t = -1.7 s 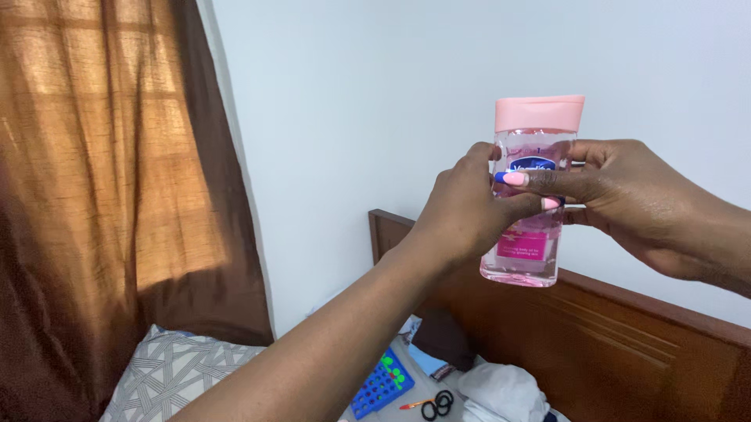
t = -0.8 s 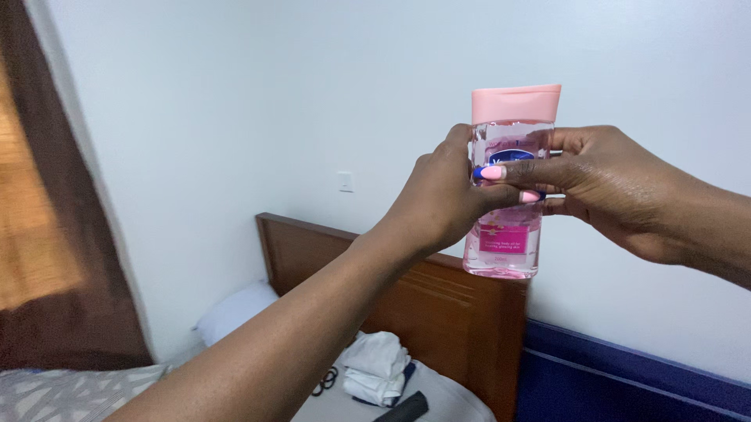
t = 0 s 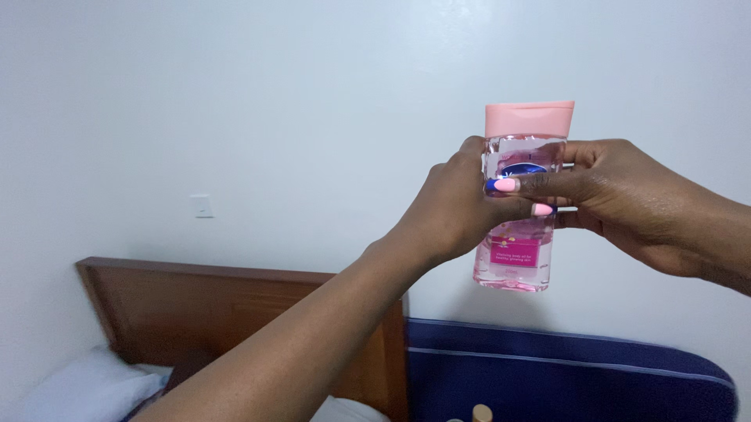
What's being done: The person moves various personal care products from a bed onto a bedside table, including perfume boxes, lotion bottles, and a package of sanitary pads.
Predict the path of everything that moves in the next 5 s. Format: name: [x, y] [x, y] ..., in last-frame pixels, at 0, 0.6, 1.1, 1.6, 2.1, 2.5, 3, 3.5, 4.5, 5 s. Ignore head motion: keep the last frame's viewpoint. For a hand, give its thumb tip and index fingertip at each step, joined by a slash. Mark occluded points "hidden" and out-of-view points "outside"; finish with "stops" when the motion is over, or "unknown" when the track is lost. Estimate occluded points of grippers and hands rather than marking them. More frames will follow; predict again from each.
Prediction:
clear pink Vaseline body oil bottle with pink cap: [522, 196] [584, 229] [611, 277] [624, 316] [598, 341] [575, 368] [557, 416] outside outside outside
left hand: [540, 214]/[495, 163] [601, 251]/[563, 192] [634, 298]/[596, 241] [627, 343]/[608, 317] [590, 383]/[560, 341] [558, 394]/[550, 365] outside/[545, 417] outside outside outside
right hand: [514, 187]/[521, 187] [581, 215]/[586, 217] [613, 259]/[617, 263] [617, 299]/[617, 304] [589, 331]/[590, 328] [558, 360]/[559, 352] [549, 407]/[549, 399] outside outside outside

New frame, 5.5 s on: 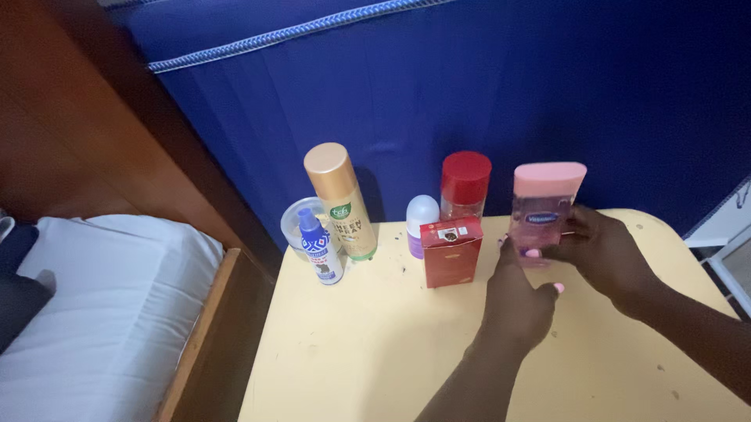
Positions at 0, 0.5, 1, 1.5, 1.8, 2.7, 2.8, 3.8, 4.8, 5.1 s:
clear pink Vaseline body oil bottle with pink cap: [542, 215] [539, 197] [552, 173] [566, 122] [566, 122] [566, 122] [566, 122] hidden hidden hidden
left hand: [558, 284]/[503, 232] [558, 276]/[511, 227] [555, 275]/[517, 235] [561, 281]/[545, 265] [569, 243]/[562, 233] outside outside unknown
right hand: [534, 250]/[545, 225] [536, 238]/[542, 216] [528, 245]/[540, 211] [569, 278]/[591, 280] [584, 252]/[596, 263] outside outside unknown

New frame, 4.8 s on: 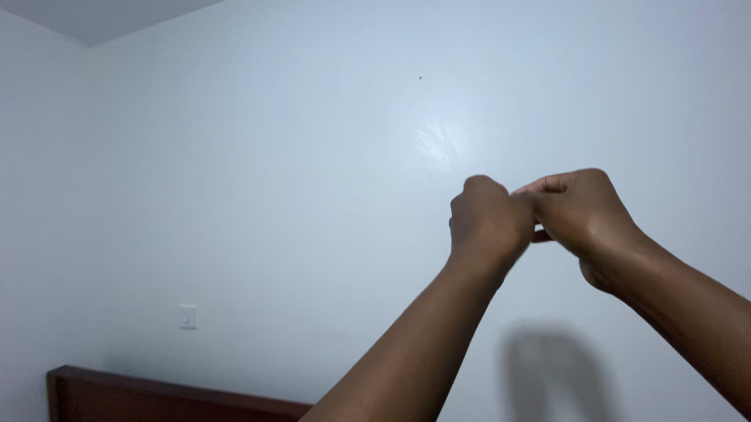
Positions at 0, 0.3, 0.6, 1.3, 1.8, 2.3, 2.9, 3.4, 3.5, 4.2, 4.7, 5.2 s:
left hand: [521, 207]/[515, 217] [465, 202]/[465, 205] [430, 212]/[438, 209] [363, 275]/[379, 260] [276, 316]/[293, 296] [130, 336]/[147, 311] outside outside outside outside outside outside
right hand: [523, 204]/[516, 215] [495, 197]/[482, 207] [464, 210]/[458, 214] [411, 245]/[409, 248] [328, 290]/[319, 290] [195, 309]/[187, 307] outside outside outside outside outside outside

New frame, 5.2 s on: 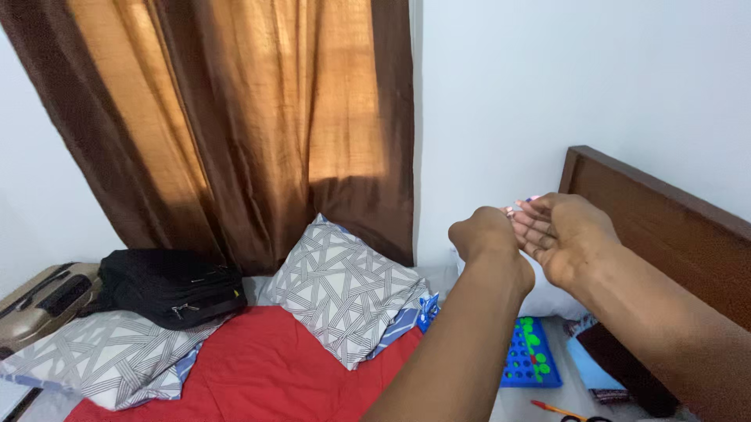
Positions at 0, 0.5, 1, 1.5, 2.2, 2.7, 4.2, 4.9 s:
left hand: [498, 223]/[512, 216] [464, 276]/[475, 275] [454, 330]/[461, 328] [450, 371]/[454, 371] [461, 413]/[463, 413] [460, 417]/[460, 413] outside outside/[447, 397]
right hand: [542, 203]/[530, 205] [528, 270]/[515, 273] [520, 319]/[510, 320] [525, 356]/[517, 358] [516, 404]/[511, 406] [512, 414]/[510, 417] [488, 421]/outside [483, 408]/[475, 411]

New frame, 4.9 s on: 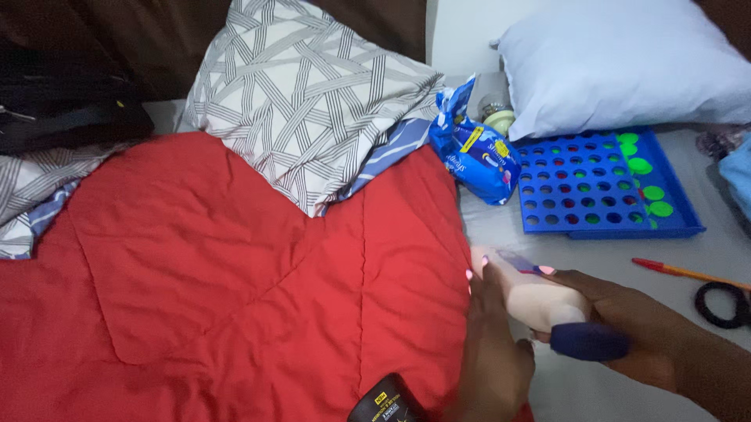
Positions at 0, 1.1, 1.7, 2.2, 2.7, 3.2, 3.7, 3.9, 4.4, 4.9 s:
left hand: [519, 342]/[487, 265] outside outside unknown
right hand: [555, 284]/[532, 288] outside/[726, 292] outside outside unknown

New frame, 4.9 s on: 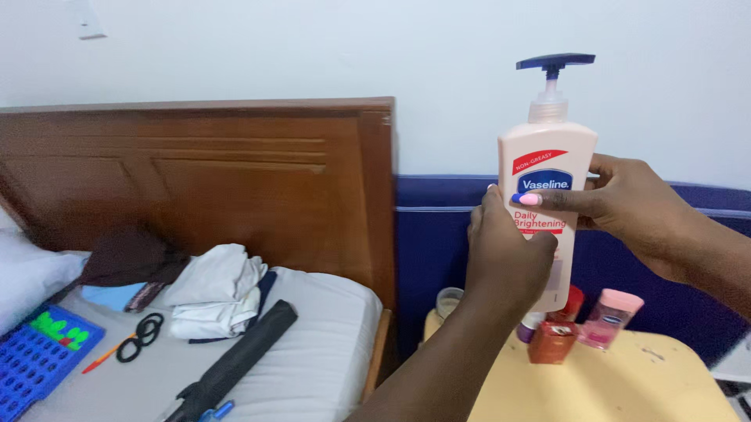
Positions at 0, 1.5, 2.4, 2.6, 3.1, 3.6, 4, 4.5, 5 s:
pale pink Vaseline lotion bottle with blue pump: [543, 205] [716, 340] [653, 337] [648, 331] [653, 341] [650, 338] [651, 338] [686, 350] [702, 349]
left hand: [548, 238]/[506, 194] [721, 392]/[675, 344] [683, 388]/[615, 339] [682, 383]/[613, 335] [684, 389]/[614, 338] [682, 396]/[611, 344] [683, 394]/[615, 345] [690, 410]/[627, 361] [688, 395]/[633, 348]
right hand: [532, 197]/[546, 191] [707, 342]/[720, 325] [649, 344]/[652, 323] [647, 340]/[650, 320] [652, 348]/[647, 323] [656, 359]/[653, 329] [656, 353]/[660, 331] [682, 356]/[710, 348] [692, 339]/[749, 342]

